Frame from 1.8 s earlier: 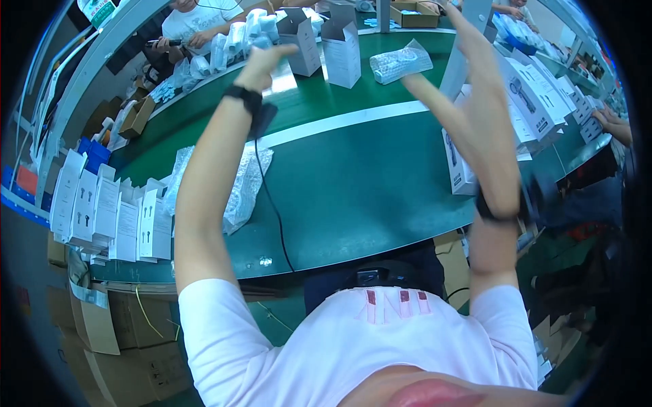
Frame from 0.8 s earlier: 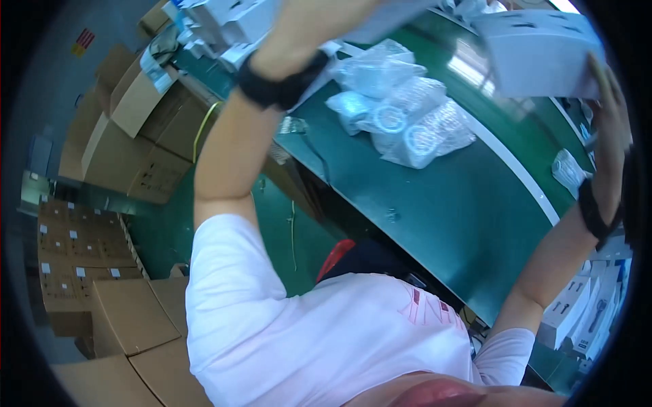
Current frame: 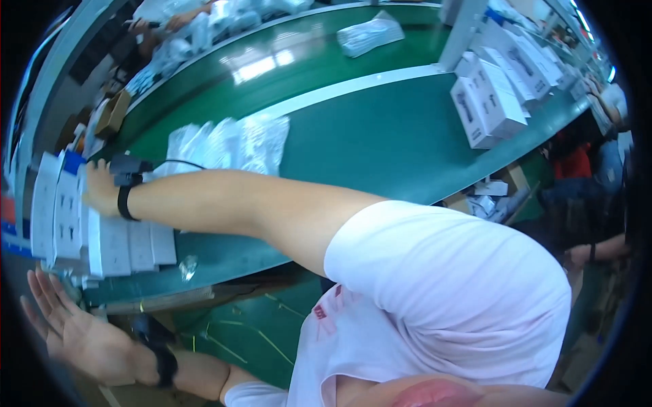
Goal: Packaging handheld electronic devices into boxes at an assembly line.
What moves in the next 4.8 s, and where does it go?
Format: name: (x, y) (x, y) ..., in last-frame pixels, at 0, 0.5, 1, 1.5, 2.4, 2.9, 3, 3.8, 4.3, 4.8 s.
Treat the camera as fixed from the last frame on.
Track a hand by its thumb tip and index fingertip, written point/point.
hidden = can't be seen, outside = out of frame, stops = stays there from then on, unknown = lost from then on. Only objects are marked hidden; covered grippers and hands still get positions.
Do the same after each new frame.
white product box: (107, 236) (105, 253) stops
bubble-wrapped handheld fan: (370, 36) (325, 42) (322, 38) (347, 163) (354, 154) (354, 156) (339, 175) (286, 176) (248, 178) (251, 173)
bubble-wrapped handheld fan: hidden hidden hidden hidden hidden (333, 27) (333, 27) (362, 88) (309, 127) (309, 127)
white product box: (448, 10) (448, 10) (448, 10) (448, 10) (448, 10) (448, 10) (448, 10) (448, 10) (448, 10) (351, 4)
right hand: (82, 196)/(89, 166) (303, 44)/(284, 38) (315, 28)/(318, 13) (383, 183)/(389, 136) (392, 175)/(376, 159) (383, 155)/(406, 91) (334, 160)/(330, 98) (351, 92)/(367, 75) (396, 72)/(392, 40) outside

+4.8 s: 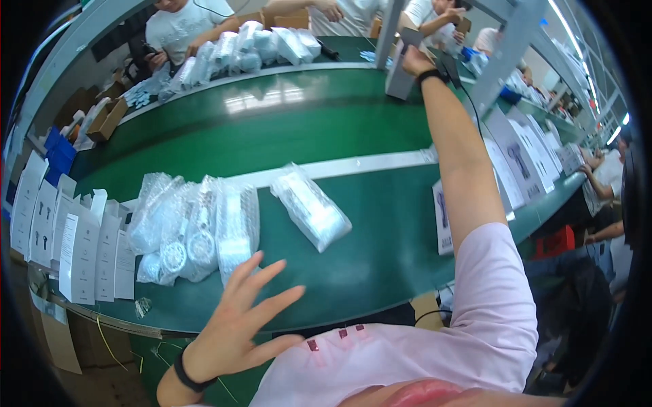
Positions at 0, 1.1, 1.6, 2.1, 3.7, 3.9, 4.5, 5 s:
bubble-wrapped handheld fan: (311, 208) (318, 196) (432, 231) (433, 276) (312, 301) (208, 296) (397, 249) hidden
white product box: (402, 69) (272, 171) (276, 130) (286, 353) (308, 296) (232, 302) (391, 252) (383, 254)
small plastic accessory bag: hidden hidden (302, 241) (302, 241) hidden (277, 235) (407, 260) (383, 265)
left hand: (302, 346)/(315, 299) (252, 175)/(290, 135) (318, 165)/(348, 102) (251, 403)/(302, 250) (248, 310)/(251, 282) (164, 312)/(180, 273) (364, 252)/(345, 203) (367, 259)/(343, 209)
right hand: (439, 56)/(438, 52) (293, 185)/(315, 172) (413, 236)/(442, 194) (411, 293)/(492, 227) (368, 216)/(346, 174) (289, 244)/(277, 226) (415, 232)/(428, 229) (395, 254)/(407, 249)

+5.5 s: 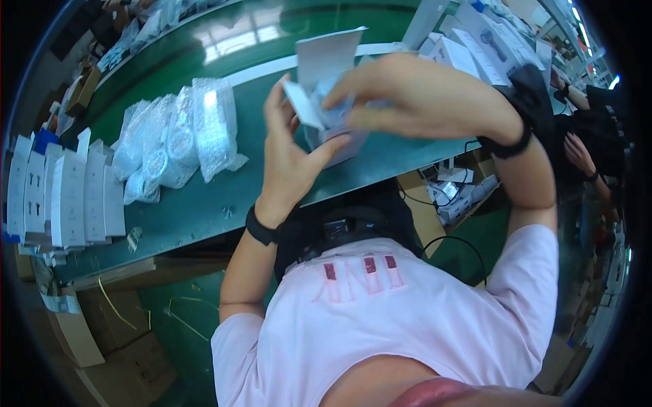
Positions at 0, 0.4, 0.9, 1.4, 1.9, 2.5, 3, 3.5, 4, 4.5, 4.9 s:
white product box: (334, 114) (316, 127) (337, 121) (335, 118) (337, 119) (327, 123) (297, 129) (356, 101) (327, 110) (329, 111) (475, 138)
pair of closed white product boxes: (448, 56) (448, 56) (448, 56) (448, 56) (448, 56) (448, 56) (448, 56) (452, 76) (555, 152) (530, 91) (553, 91)
left hand: (346, 142)/(284, 79) (316, 150)/(304, 101) (331, 148)/(304, 89) (342, 146)/(297, 86) (335, 125)/(304, 68) (322, 147)/(315, 85) (304, 137)/(273, 72) (359, 69)/(347, 76) (333, 88)/(315, 80) (341, 87)/(326, 77) (485, 116)/(458, 109)
right hand: (360, 121)/(356, 99) (325, 117)/(296, 63) (360, 129)/(330, 97) (360, 112)/(332, 98) (364, 117)/(334, 101) (356, 135)/(331, 106) (437, 152)/(510, 126) (424, 97)/(476, 92) (540, 168)/(574, 188) (528, 96)/(557, 106) (488, 167)/(524, 145)

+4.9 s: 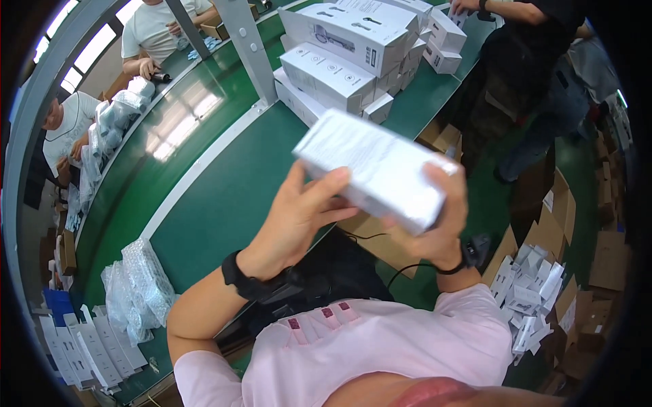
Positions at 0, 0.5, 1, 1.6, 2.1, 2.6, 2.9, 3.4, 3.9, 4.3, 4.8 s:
bubble-wrapped handheld fan: (149, 277) (149, 277) (146, 273) (175, 251) (183, 235) (152, 260) (177, 293) (171, 321) (207, 141) (207, 147) (144, 197)
white product box: (375, 170) (479, 44) (429, 72) hidden hidden hidden hidden hidden hidden hidden hidden
white product box: (348, 36) (348, 36) (348, 36) (345, 27) (271, 97) (197, 187) (175, 223) (135, 287) (135, 287) (163, 279) (143, 342)
left hand: (342, 168)/(332, 154) (217, 296)/(206, 261) (172, 280)/(135, 283) (186, 281)/(163, 254) (191, 262)/(158, 236) (179, 293)/(153, 271) (190, 312)/(148, 304) (180, 308)/(147, 319) (150, 203)/(157, 235) (197, 197)/(169, 187) (188, 268)/(164, 221)
right hand: (388, 217)/(428, 163) (468, 27)/(470, 18) (450, 30)/(449, 11) (346, 37)/(389, 3) (323, 80)/(283, 31) unknown

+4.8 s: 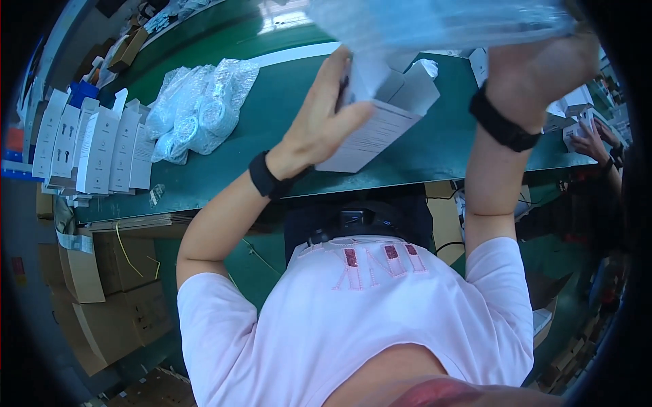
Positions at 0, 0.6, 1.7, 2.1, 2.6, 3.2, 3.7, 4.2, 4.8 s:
bubble-wrapped handheld fan: (443, 22) (414, 66) (337, 97) (339, 93) (342, 89) hidden hidden hidden hidden
white product box: (375, 120) (320, 139) (319, 122) (309, 129) (319, 118) (318, 119) (326, 109) (599, 173) (593, 131)
small plastic accessory bag: (428, 68) hidden (401, 64) hidden hidden hidden hidden hidden hidden
left hand: (364, 106)/(355, 53) (311, 60)/(345, 65) (328, 87)/(319, 61) (327, 109)/(299, 55) (332, 132)/(319, 80) (332, 132)/(301, 69) (323, 130)/(302, 73) (500, 110)/(442, 42) (513, 59)/(490, 46)

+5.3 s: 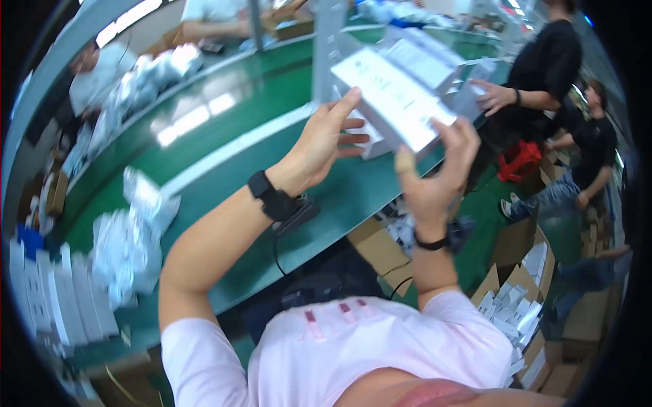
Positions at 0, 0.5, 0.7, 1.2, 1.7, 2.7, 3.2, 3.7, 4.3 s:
white product box: (394, 99) (291, 115) (193, 192) (224, 237) (232, 227) (241, 216) (177, 243) (217, 229) (232, 248)
bubble-wrapped handheld fan: (150, 199) (162, 191) (165, 185) (178, 231) (201, 241) (280, 167) (208, 227) (313, 169) (193, 226)
left hand: (356, 92)/(352, 107) (163, 175)/(140, 187) (177, 179)/(153, 174) (169, 279)/(176, 229) (199, 286)/(206, 236) (243, 184)/(244, 175) (200, 245)/(124, 210) (178, 213)/(177, 184) (181, 224)/(190, 192)
right hand: (408, 146)/(436, 119) (323, 90)/(299, 62) (246, 186)/(237, 150) (211, 189)/(190, 140) (220, 244)/(204, 166) (237, 147)/(235, 150) (221, 236)/(214, 210) (344, 101)/(290, 94) (195, 153)/(188, 134)

